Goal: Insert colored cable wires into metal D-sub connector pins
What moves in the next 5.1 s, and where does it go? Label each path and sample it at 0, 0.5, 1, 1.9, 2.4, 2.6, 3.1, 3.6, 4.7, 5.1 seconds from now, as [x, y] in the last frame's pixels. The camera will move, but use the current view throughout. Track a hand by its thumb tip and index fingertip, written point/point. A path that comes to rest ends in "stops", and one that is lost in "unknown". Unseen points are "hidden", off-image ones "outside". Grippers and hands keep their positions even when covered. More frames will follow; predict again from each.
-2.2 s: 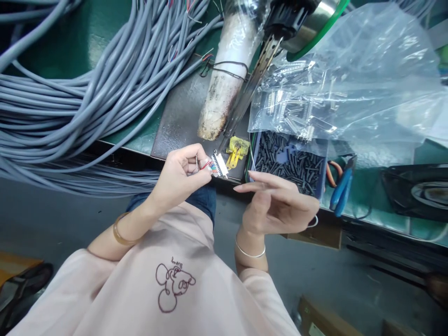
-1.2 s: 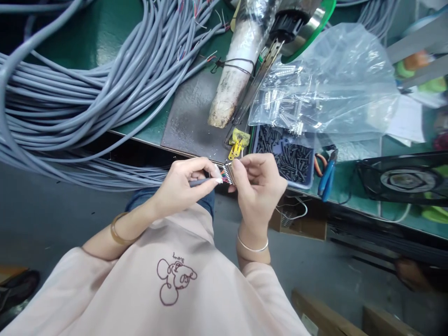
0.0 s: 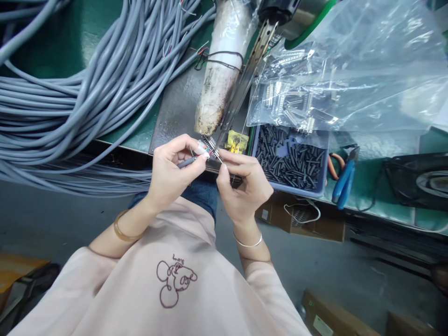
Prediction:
gray cable with attached metal D-sub connector: [212, 149] [213, 147] [211, 151] [214, 146] [214, 157] [217, 193] [233, 206] [217, 175] [216, 170] [211, 163]
left hand: [208, 157]/[203, 160] [208, 153]/[203, 156] [210, 158]/[201, 158] [208, 154]/[205, 157] [209, 169]/[206, 172] [204, 195]/[208, 200] [216, 215]/[208, 207] [219, 183]/[208, 178] [211, 182]/[203, 180] [210, 181]/[198, 176]
right hand: [220, 165]/[222, 175] [219, 163]/[220, 170] [219, 165]/[220, 173] [218, 159]/[217, 166] [228, 173]/[225, 179] [299, 215]/[270, 217] [282, 145]/[285, 150] [311, 147]/[306, 156] [268, 184]/[270, 175] [222, 176]/[223, 180]

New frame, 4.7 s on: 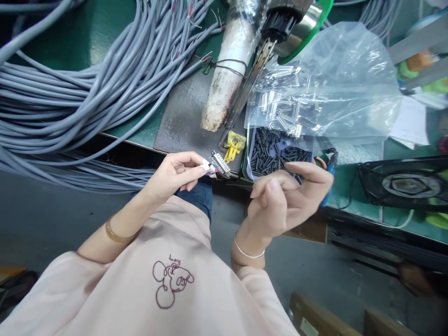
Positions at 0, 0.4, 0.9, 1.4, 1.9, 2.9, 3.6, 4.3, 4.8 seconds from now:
gray cable with attached metal D-sub connector: [220, 163] [215, 158] [215, 152] [213, 154] [216, 146] [215, 145] [214, 151] [214, 146] [217, 144]
left hand: [216, 173]/[206, 173] [214, 174]/[202, 170] [212, 164]/[208, 164] [210, 168]/[202, 160] [210, 154]/[204, 155] [214, 152]/[204, 152] [210, 159]/[206, 154] [210, 156]/[207, 159] [208, 150]/[208, 152]
right hand: [268, 174]/[270, 166] [224, 170]/[225, 174] [239, 165]/[241, 165] [222, 169]/[225, 171] [225, 161]/[228, 170] [224, 162]/[225, 168] [220, 164]/[221, 168] [222, 161]/[222, 168] [223, 157]/[223, 165]

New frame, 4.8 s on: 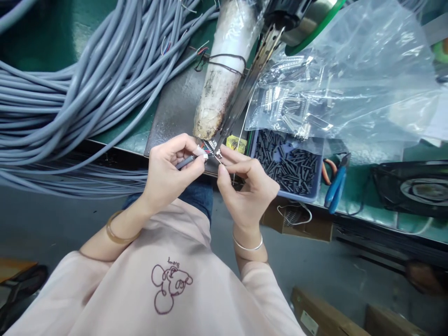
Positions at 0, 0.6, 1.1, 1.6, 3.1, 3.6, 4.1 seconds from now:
clear plastic bag of metal connectors: [336, 79] [336, 79] [336, 79] [336, 79] [336, 79] [310, 85] [324, 69]
left hand: [202, 159]/[201, 162] [204, 158]/[203, 161] [204, 163]/[203, 167] [204, 159]/[203, 163] [189, 204]/[191, 206] [247, 217]/[268, 212] [252, 203]/[276, 188]
right hand: [218, 167]/[219, 177] [216, 163]/[214, 165] [215, 165]/[216, 174] [214, 162]/[215, 170] [386, 55]/[395, 66] [324, 43]/[323, 41] outside

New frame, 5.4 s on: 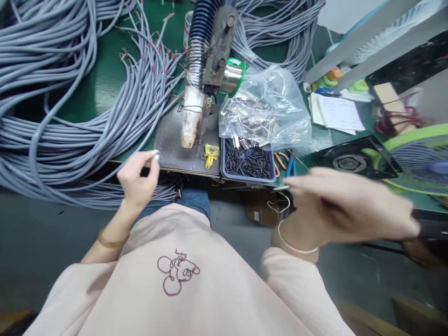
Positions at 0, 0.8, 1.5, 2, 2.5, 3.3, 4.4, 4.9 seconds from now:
gray cable with colored wire ends: hidden [137, 150] [179, 172] [188, 173] [190, 173] [200, 177] [199, 179] [199, 181]
metal D-sub connector: hidden [236, 142] [266, 145] [233, 170] [218, 161] [200, 165] [199, 168] [198, 169]
left hand: [157, 158]/[162, 155] [152, 167]/[153, 162] [183, 174]/[182, 170] [202, 176]/[187, 176] [201, 171]/[197, 174] [207, 176]/[204, 183] [207, 179]/[201, 187] [208, 181]/[201, 189]

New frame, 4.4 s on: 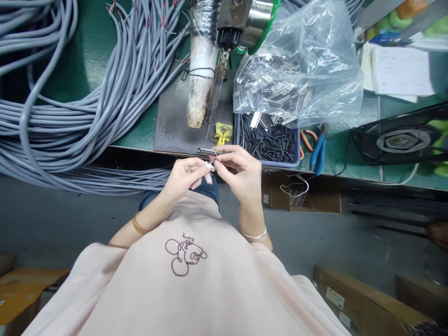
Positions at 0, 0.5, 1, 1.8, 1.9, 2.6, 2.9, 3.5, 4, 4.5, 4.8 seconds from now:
gray cable with colored wire ends: [207, 165] [207, 167] [205, 166] [194, 154] [193, 151] [196, 144] [197, 142] [197, 148] [198, 144] [197, 143] [199, 149]
metal D-sub connector: [207, 152] [206, 154] [206, 153] [209, 148] [207, 147] [208, 142] [211, 140] [210, 144] [210, 141] [210, 139] [211, 145]
left hand: [217, 166]/[209, 173] [218, 168]/[209, 175] [219, 168]/[207, 167] [202, 154]/[191, 158] [202, 151]/[191, 156] [204, 145]/[192, 148] [204, 144]/[192, 147] [209, 148]/[195, 151] [208, 142]/[197, 148] [204, 140]/[198, 146] [209, 146]/[198, 152]
right hand: [214, 161]/[212, 164] [213, 165]/[213, 166] [211, 165]/[211, 170] [217, 158]/[212, 160] [216, 157]/[212, 161] [212, 151]/[211, 156] [213, 150]/[211, 154] [216, 151]/[216, 159] [212, 150]/[212, 157] [210, 149]/[209, 154] [226, 157]/[222, 156]

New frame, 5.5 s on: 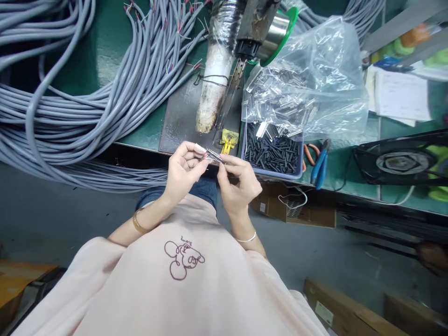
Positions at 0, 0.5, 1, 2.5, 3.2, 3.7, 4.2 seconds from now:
gray cable with colored wire ends: [204, 158] [201, 153] [203, 150] [203, 153] [203, 151] [203, 153] [203, 149]
metal D-sub connector: [214, 157] [213, 151] [217, 147] [215, 149] [216, 147] [215, 149] [215, 145]
left hand: [217, 160]/[200, 157] [214, 154]/[197, 155] [211, 150]/[204, 153] [212, 152]/[205, 156] [217, 148]/[204, 152] [218, 153]/[203, 156] [210, 149]/[205, 152]
right hand: [219, 164]/[219, 170] [221, 160]/[221, 168] [221, 155]/[220, 165] [220, 156]/[217, 165] [220, 154]/[219, 162] [221, 157]/[219, 164] [219, 153]/[219, 164]

